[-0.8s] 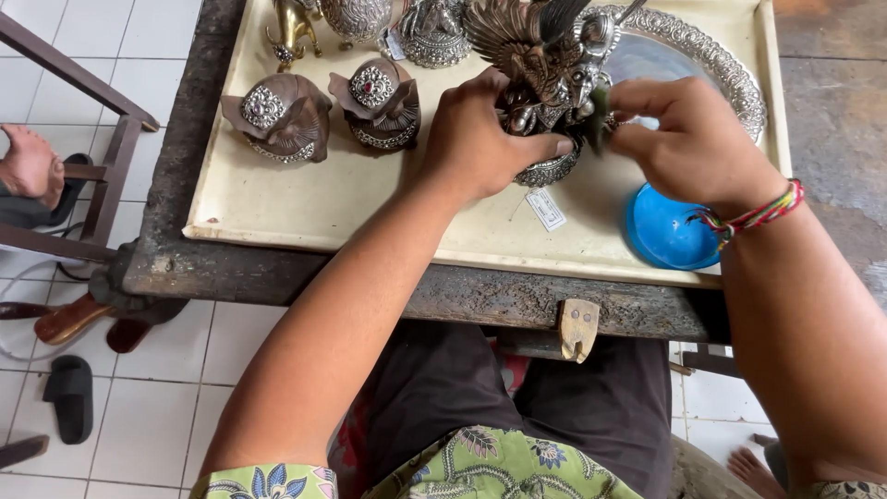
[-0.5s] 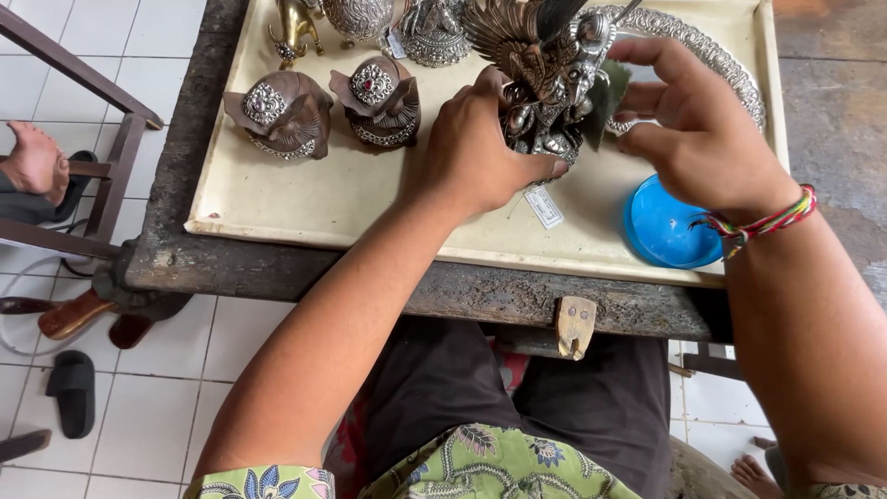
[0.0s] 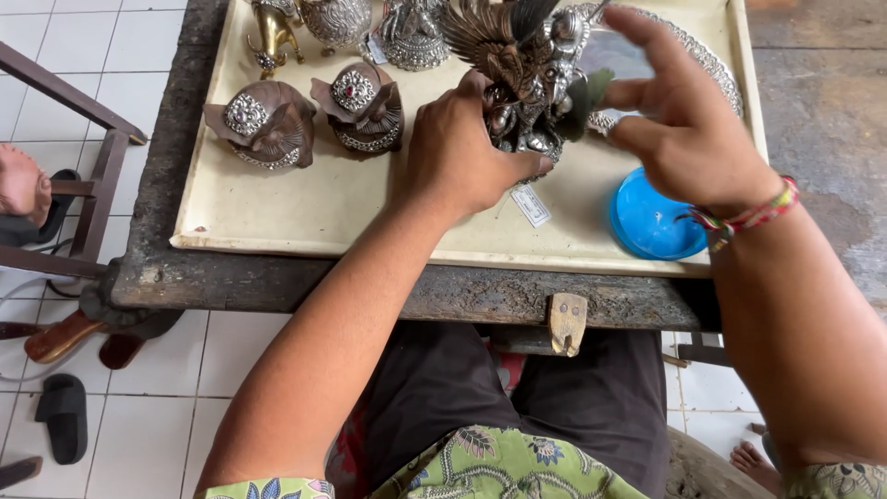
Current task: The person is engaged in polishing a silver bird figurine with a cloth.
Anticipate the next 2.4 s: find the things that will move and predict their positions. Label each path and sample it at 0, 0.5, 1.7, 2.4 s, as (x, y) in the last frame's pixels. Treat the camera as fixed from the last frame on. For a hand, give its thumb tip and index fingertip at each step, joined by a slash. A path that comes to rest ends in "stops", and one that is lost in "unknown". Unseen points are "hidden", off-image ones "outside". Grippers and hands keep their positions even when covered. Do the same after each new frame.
dark green polishing cloth: (585, 101) (583, 112) (574, 106) (573, 116)
right hand: (620, 134)/(599, 16) (612, 145)/(584, 62) (596, 140)/(591, 61) (609, 140)/(600, 57)

